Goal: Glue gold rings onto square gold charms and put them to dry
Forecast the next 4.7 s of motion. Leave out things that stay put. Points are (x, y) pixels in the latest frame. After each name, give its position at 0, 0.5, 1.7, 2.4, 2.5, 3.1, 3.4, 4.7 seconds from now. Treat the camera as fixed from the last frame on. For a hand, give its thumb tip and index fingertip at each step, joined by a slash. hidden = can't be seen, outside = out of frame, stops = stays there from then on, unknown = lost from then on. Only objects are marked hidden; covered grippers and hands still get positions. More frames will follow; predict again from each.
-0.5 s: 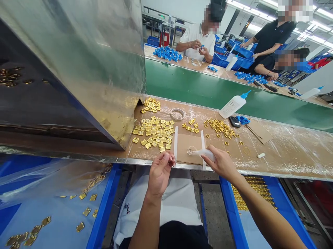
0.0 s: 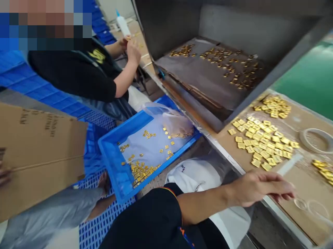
small white glue bottle: outside outside outside outside outside outside outside (325, 242)
left hand: (303, 187)/(289, 194) (309, 190)/(289, 196) (315, 195)/(288, 197) (314, 193)/(288, 197) (313, 193)/(288, 196) (314, 194)/(288, 197) (315, 194)/(289, 197) (309, 186)/(283, 189)

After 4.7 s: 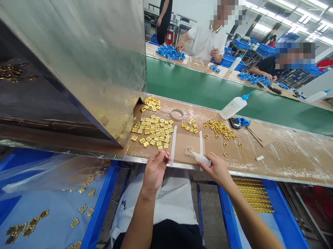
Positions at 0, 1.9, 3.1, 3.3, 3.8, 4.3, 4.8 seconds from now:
small white glue bottle: (202, 160) (179, 103) stops
thin glue applicator stick: hidden hidden hidden hidden (191, 150) (194, 150) (197, 148)
square gold charm: hidden hidden (160, 148) (166, 145) (176, 154) (179, 154) (181, 155)
left hand: (166, 151)/(165, 160) (95, 196)/(94, 195) (144, 142)/(150, 141) (166, 146)/(166, 143) (179, 153)/(178, 148) (183, 154)/(181, 149) (184, 155)/(183, 151)

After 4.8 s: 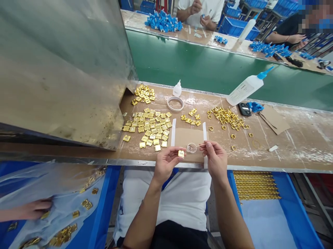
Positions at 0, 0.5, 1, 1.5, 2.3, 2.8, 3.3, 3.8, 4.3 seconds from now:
thin glue applicator stick: (200, 145) (198, 146) (197, 150) (188, 158) (185, 164) stops
square gold charm: (181, 154) (181, 154) (182, 154) (181, 158) (180, 162) stops
left hand: (184, 156)/(183, 150) (184, 157)/(183, 150) (185, 158)/(183, 150) (184, 164)/(182, 154) (183, 170)/(181, 158) stops
right hand: (207, 141)/(202, 142) (202, 143)/(199, 145) (205, 146)/(200, 148) (195, 155)/(192, 156) (192, 163)/(188, 162) stops

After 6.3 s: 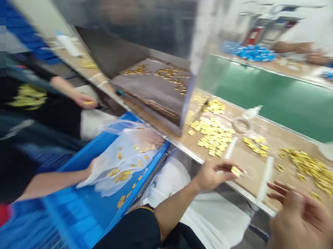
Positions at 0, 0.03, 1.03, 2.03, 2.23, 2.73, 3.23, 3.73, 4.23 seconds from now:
thin glue applicator stick: hidden hidden (256, 173) (260, 179) (259, 180) (257, 179) (258, 180) (258, 181) (277, 183)
square gold charm: (236, 171) (234, 170) (232, 163) (243, 175) (243, 176) (242, 176) (242, 176) (242, 176) (236, 168)
left hand: (243, 178)/(243, 169) (242, 176)/(241, 167) (237, 167)/(233, 160) (247, 182)/(247, 172) (247, 182)/(247, 173) (247, 182)/(247, 172) (246, 182)/(246, 173) (247, 181)/(246, 173) (240, 172)/(237, 165)

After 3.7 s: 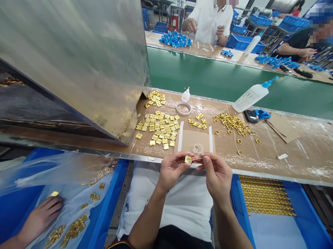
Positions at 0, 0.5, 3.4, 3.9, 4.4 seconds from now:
thin glue applicator stick: (197, 159) (212, 150) hidden hidden hidden
square gold charm: (188, 160) (181, 155) outside (108, 182) (178, 157)
gold ring: hidden hidden hidden (143, 181) (196, 153)
left hand: (191, 164)/(191, 155) (184, 158)/(183, 151) outside (101, 199)/(119, 161) (179, 164)/(180, 149)
right hand: (205, 156)/(199, 156) (215, 150)/(209, 150) outside (135, 192)/(135, 160) (195, 154)/(190, 148)

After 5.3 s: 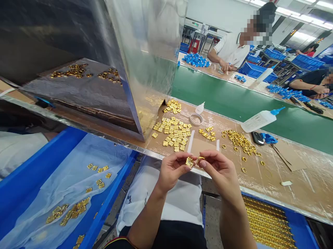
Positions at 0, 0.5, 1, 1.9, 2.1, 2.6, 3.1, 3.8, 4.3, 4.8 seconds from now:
square gold charm: (189, 163) (190, 162) (188, 162) (204, 172) (202, 171) (188, 164) (180, 162) (178, 164) stops
gold ring: (200, 160) (192, 162) (190, 162) (205, 167) (202, 167) (192, 165) (184, 162) (181, 165) stops
left hand: (193, 168)/(191, 156) (194, 167)/(193, 157) (194, 167)/(191, 158) (202, 167)/(201, 164) (203, 172)/(199, 166) (189, 159)/(190, 167) (184, 149)/(184, 162) (180, 153)/(183, 163) (182, 158)/(181, 168) (184, 157)/(182, 159)
right hand: (200, 160)/(198, 155) (194, 163)/(190, 163) (192, 162)/(189, 165) (204, 169)/(199, 170) (203, 168)/(199, 168) (193, 172)/(196, 161) (189, 163)/(186, 165) (186, 159)/(182, 164) (185, 161)/(182, 168) (178, 165)/(173, 160)

